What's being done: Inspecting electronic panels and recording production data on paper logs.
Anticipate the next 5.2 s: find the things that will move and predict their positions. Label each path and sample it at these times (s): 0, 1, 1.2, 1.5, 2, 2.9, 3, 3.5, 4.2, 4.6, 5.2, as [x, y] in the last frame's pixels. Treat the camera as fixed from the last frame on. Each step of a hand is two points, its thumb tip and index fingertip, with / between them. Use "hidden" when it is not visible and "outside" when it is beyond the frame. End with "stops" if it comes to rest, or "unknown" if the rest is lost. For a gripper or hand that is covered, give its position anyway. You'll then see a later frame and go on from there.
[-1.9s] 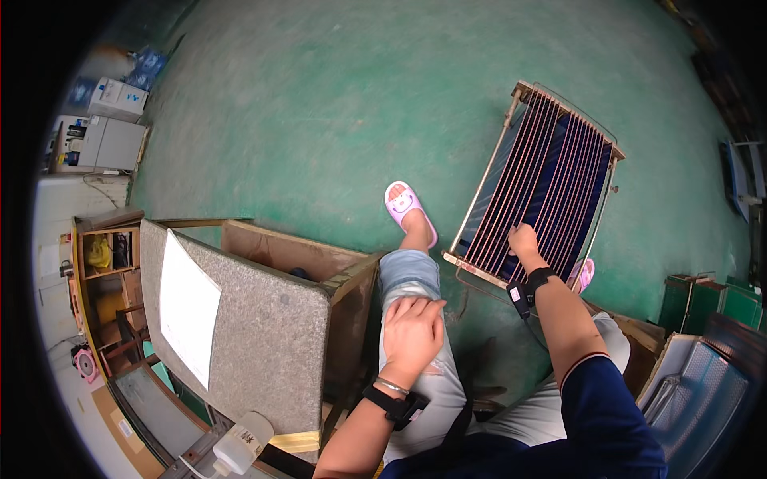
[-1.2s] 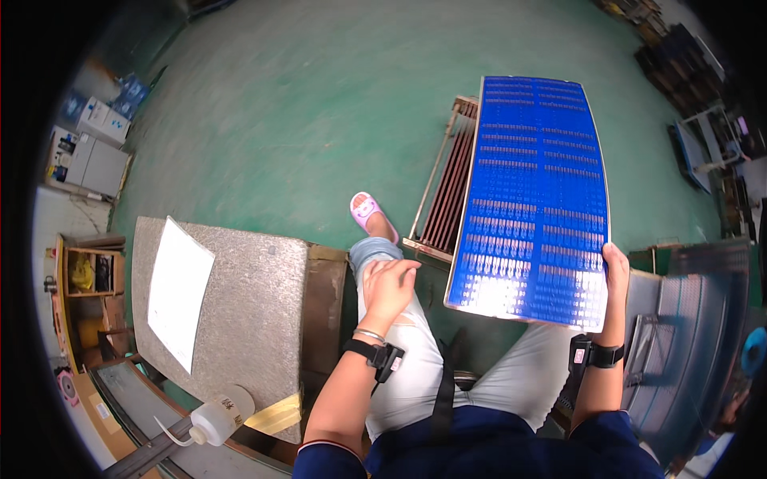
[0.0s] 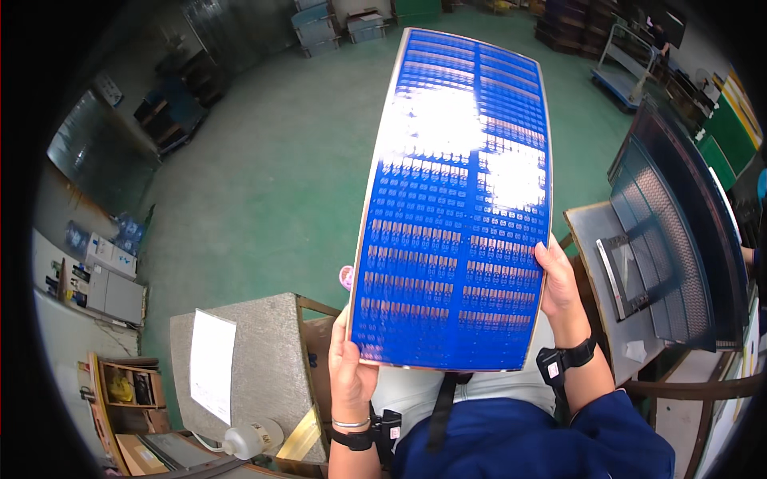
blue circuit board panel: [463, 198] [455, 253] [458, 267] [455, 274] [437, 308] [348, 218] [358, 219] [386, 209] [426, 233] [430, 244] [444, 204]
left hand: [359, 340]/[361, 309] [296, 352]/[304, 339] [285, 355]/[294, 343] [265, 361]/[263, 352] [273, 349]/[262, 319] [353, 335]/[352, 310] [357, 335]/[356, 310] [355, 324]/[362, 301] [376, 337]/[388, 330] [374, 331]/[386, 322] [376, 319]/[379, 318]
right hand: [537, 244]/[520, 223] [627, 228]/[612, 211] [613, 234]/[597, 220] [610, 235]/[607, 226] [612, 234]/[591, 217] [538, 266]/[518, 256] [529, 276]/[509, 267] [523, 278]/[503, 276] [523, 263]/[503, 258] [512, 265]/[496, 262] [486, 233]/[480, 233]

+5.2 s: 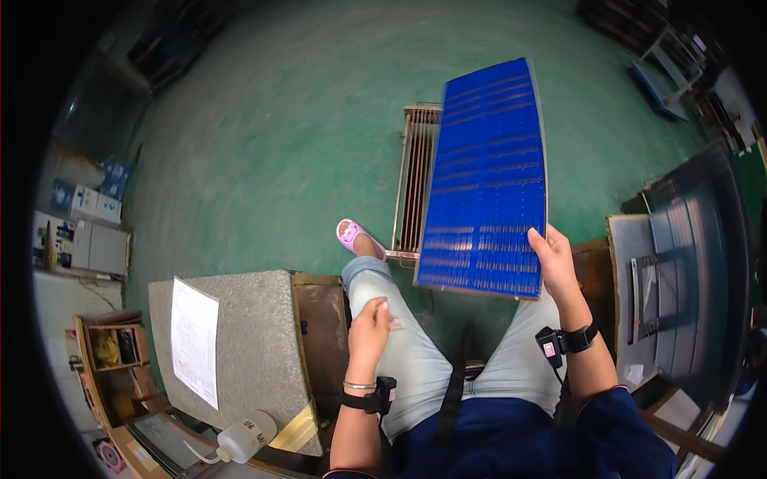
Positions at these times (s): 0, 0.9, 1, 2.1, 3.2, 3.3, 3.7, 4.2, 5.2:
blue circuit board panel: [485, 182] [453, 166] [452, 166] hidden hidden hidden hidden hidden hidden
blue circuit board panel: hidden hidden hidden [439, 185] [528, 200] [543, 204] [543, 233] [535, 254] [531, 259]
left hand: [385, 305]/[387, 302] [368, 294]/[374, 289] [368, 294]/[374, 289] [371, 300]/[373, 293] [465, 343]/[463, 312] [471, 357]/[468, 323] [457, 366]/[453, 333] [435, 362]/[435, 331] [314, 353]/[326, 333]
right hand: [530, 229]/[522, 225] [461, 208]/[463, 205] [460, 207]/[462, 204] [435, 212]/[440, 220] [616, 267]/[592, 258] [621, 278]/[596, 270] [613, 275]/[596, 248] [608, 279]/[587, 255] [679, 274]/[670, 251]

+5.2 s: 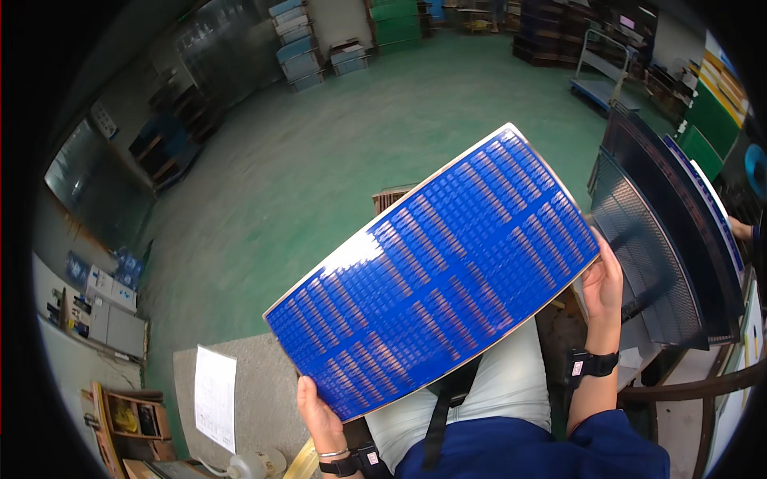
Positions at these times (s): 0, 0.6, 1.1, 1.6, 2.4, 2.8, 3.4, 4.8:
blue circuit board panel: [441, 275] [445, 298] [470, 339] [467, 316] [447, 301] [444, 297] [448, 296] [413, 232]
left hand: [307, 377]/[317, 364] [281, 383]/[293, 374] [288, 385]/[277, 370] [319, 380]/[328, 359] [333, 371]/[333, 350] [316, 379]/[315, 362] [318, 385]/[316, 368] [359, 338]/[365, 331]
right hand: [606, 243]/[590, 228] [582, 258]/[565, 251] [604, 255]/[596, 243] [590, 279]/[582, 270] [614, 271]/[594, 255] [577, 278]/[571, 256] [557, 277]/[551, 254] [423, 254]/[425, 237]

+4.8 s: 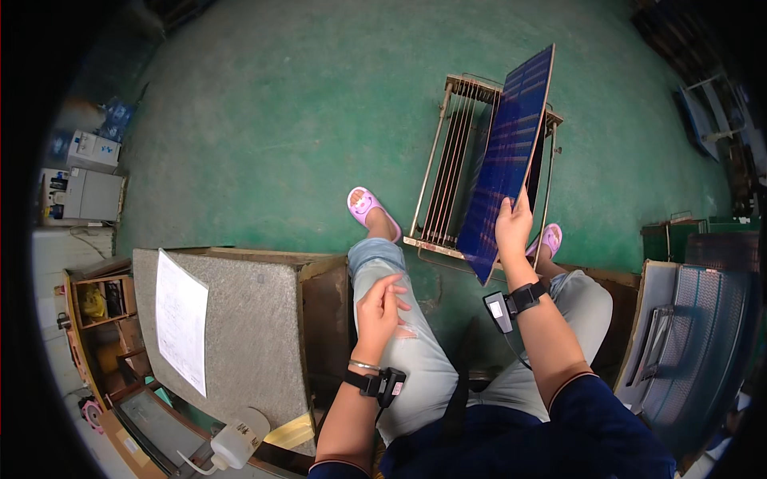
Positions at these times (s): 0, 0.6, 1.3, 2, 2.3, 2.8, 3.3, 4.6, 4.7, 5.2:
blue circuit board panel: hidden hidden [472, 170] [497, 155] [548, 202] [576, 281] [600, 316] [562, 341] [559, 341] [549, 351]
left hand: [392, 286]/[402, 277] [389, 292]/[398, 282] [391, 299]/[400, 289] [399, 287]/[408, 279] [422, 297]/[445, 286] [447, 401]/[448, 350] [354, 413]/[404, 364] [303, 382]/[316, 365] [299, 381]/[312, 367] [285, 388]/[300, 377]
right hand: [510, 197]/[523, 177] [501, 178]/[508, 155] [456, 203]/[461, 205] [532, 184]/[532, 192] [632, 267]/[610, 262] [626, 341]/[610, 323] [649, 341]/[640, 305] [685, 353]/[693, 328] [683, 354]/[691, 328] [682, 346]/[687, 320]

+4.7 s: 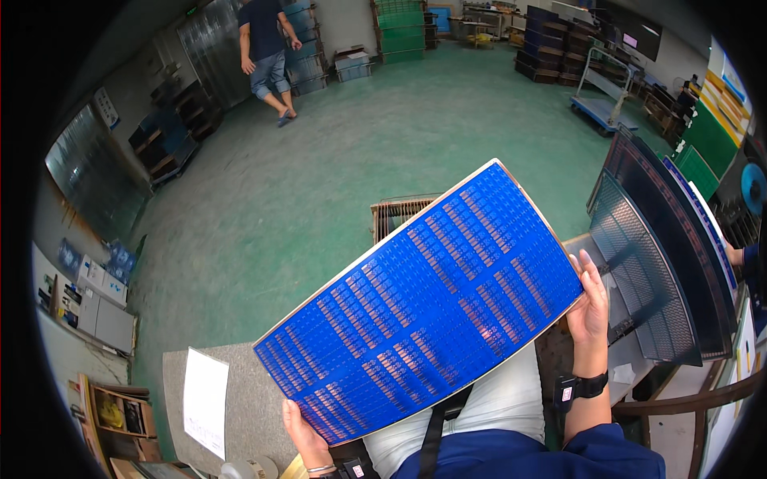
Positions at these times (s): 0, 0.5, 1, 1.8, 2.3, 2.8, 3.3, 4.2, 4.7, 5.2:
blue circuit board panel: [424, 309] [419, 316] [442, 370] [368, 303] [351, 280] [365, 274] [417, 247] [402, 247] [399, 247] [399, 255]
left hand: [288, 399]/[297, 390] [278, 401]/[288, 395] [283, 400]/[279, 397] [317, 381]/[335, 350] [344, 375]/[335, 348] [344, 368]/[337, 344] [362, 357]/[357, 342] unknown
right hand: [587, 273]/[580, 252] [582, 269]/[574, 251] [595, 266]/[587, 255] [518, 309]/[501, 302] [511, 336]/[499, 322] [504, 346]/[489, 338] [483, 305]/[474, 292] [414, 279]/[417, 264] [411, 275]/[414, 261] [408, 281]/[411, 269]

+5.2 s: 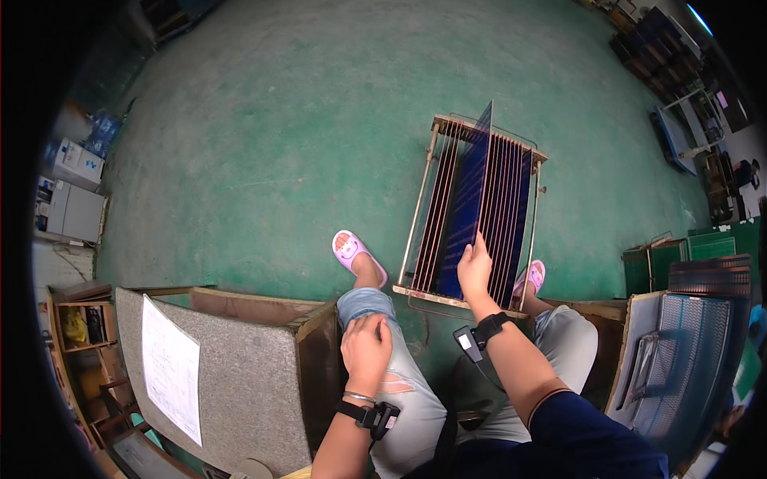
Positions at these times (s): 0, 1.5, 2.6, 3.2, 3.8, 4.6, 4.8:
blue circuit board panel: hidden [544, 224] [532, 358] [542, 396] [547, 400] [558, 427] [552, 417]
left hand: [383, 324]/[384, 320] [393, 336]/[413, 317] [348, 439]/[385, 419] [305, 440]/[326, 414] [284, 434]/[304, 412] [381, 464]/[386, 463] [401, 460]/[397, 450]
right hand: [470, 247]/[477, 231] [618, 287]/[601, 276] [666, 331]/[664, 317] [674, 374]/[670, 365] [666, 398]/[658, 394] [641, 419]/[642, 402] [627, 411]/[625, 394]

